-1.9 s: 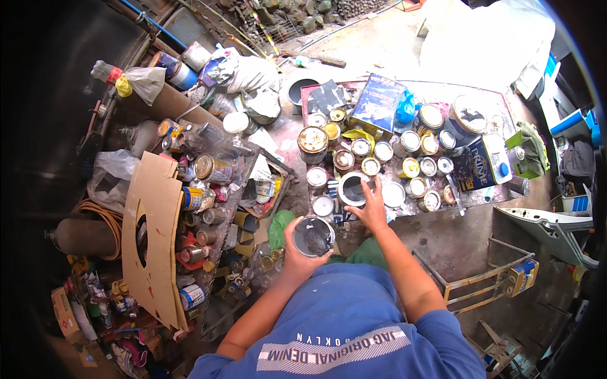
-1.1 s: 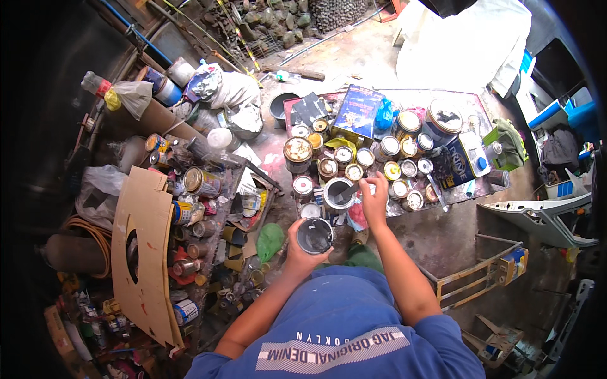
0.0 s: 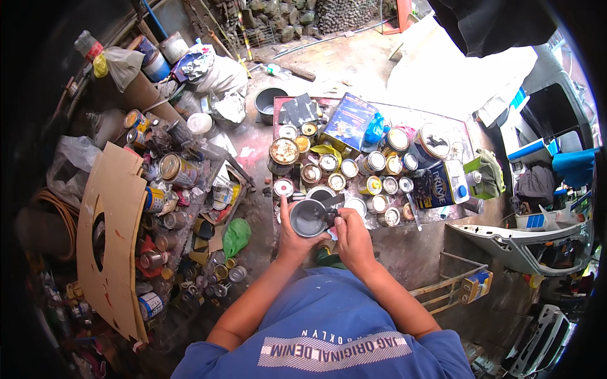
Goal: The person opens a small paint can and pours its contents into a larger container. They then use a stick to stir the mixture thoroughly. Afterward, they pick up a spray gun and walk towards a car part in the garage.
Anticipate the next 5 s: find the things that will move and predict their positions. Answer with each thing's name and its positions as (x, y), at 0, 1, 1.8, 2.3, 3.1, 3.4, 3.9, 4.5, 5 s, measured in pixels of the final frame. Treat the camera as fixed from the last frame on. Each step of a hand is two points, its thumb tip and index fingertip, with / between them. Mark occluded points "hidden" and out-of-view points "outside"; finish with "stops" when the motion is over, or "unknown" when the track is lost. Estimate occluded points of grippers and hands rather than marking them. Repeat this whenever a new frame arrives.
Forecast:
spray gun with gray cup: (308, 219) (299, 228) (342, 230) (391, 298) outside (412, 377) (393, 318) (260, 303) (266, 299)
dark paint strainer cloth: (331, 216) (364, 186) hidden hidden hidden hidden hidden hidden hidden
round spray gun cup lid: (287, 216) (287, 216) (287, 216) (287, 216) (287, 216) (287, 216) (287, 216) (285, 216) (286, 237)
left hand: (330, 238)/(282, 197) (323, 241)/(268, 218) (353, 252)/(308, 211) (383, 314)/(386, 269) outside/(411, 372) outside/(395, 362) (378, 331)/(375, 314) (263, 310)/(247, 297) (267, 309)/(253, 297)
right hand: (336, 222)/(340, 216) (370, 184)/(371, 182) (342, 256)/(337, 239) (309, 289)/(317, 273) (378, 369)/(391, 365) (381, 371)/(388, 367) (375, 347)/(388, 329) (291, 227)/(283, 215) (285, 249)/(283, 227)

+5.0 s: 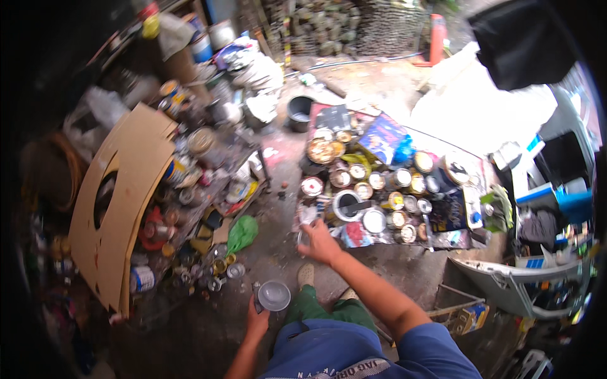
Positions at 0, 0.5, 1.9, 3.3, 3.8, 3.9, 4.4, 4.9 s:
spray gun with gray cup: (271, 297) (361, 309) (441, 365) (423, 309) (431, 310) (431, 310) hidden hidden
round spray gun cup lid: (306, 234) (399, 333) (442, 367) (426, 304) (433, 304) (433, 304) hidden hidden
left hand: (268, 308)/(255, 294) (340, 306)/(349, 283) (433, 363)/(437, 350) (414, 320)/(404, 319) (411, 332)/(413, 319) (414, 334)/(419, 320) (468, 336)/(466, 327) (484, 335)/(482, 329)
right hand: (301, 247)/(304, 225) (376, 340)/(396, 322) outside outside (435, 377)/outside (436, 373)/(427, 376) (458, 358)/(452, 358) (481, 363)/(477, 362)

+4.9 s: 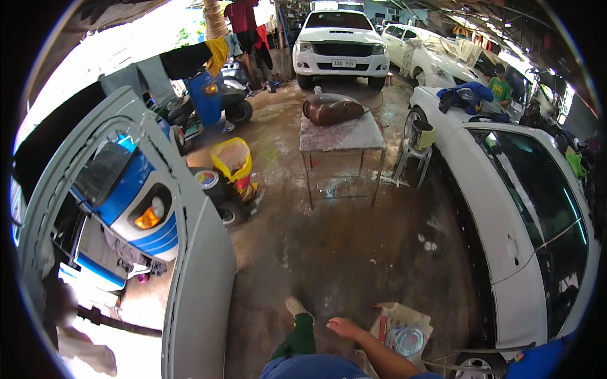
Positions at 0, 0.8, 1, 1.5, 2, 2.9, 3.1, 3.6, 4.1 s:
left hand: (274, 349)/(269, 348) (278, 242)/(275, 244) (270, 213)/(268, 221) (247, 174)/(252, 183) (251, 167)/(252, 169) (272, 124)/(272, 128) (271, 126)/(271, 132) (281, 112)/(280, 116) (305, 103)/(304, 107)
right hand: (326, 325)/(328, 323) (343, 273)/(344, 275) (329, 223)/(331, 225) (294, 116)/(296, 116) (304, 111)/(307, 111) (291, 100)/(292, 103) (292, 96)/(293, 98) (300, 93)/(301, 96) (322, 87)/(323, 89)

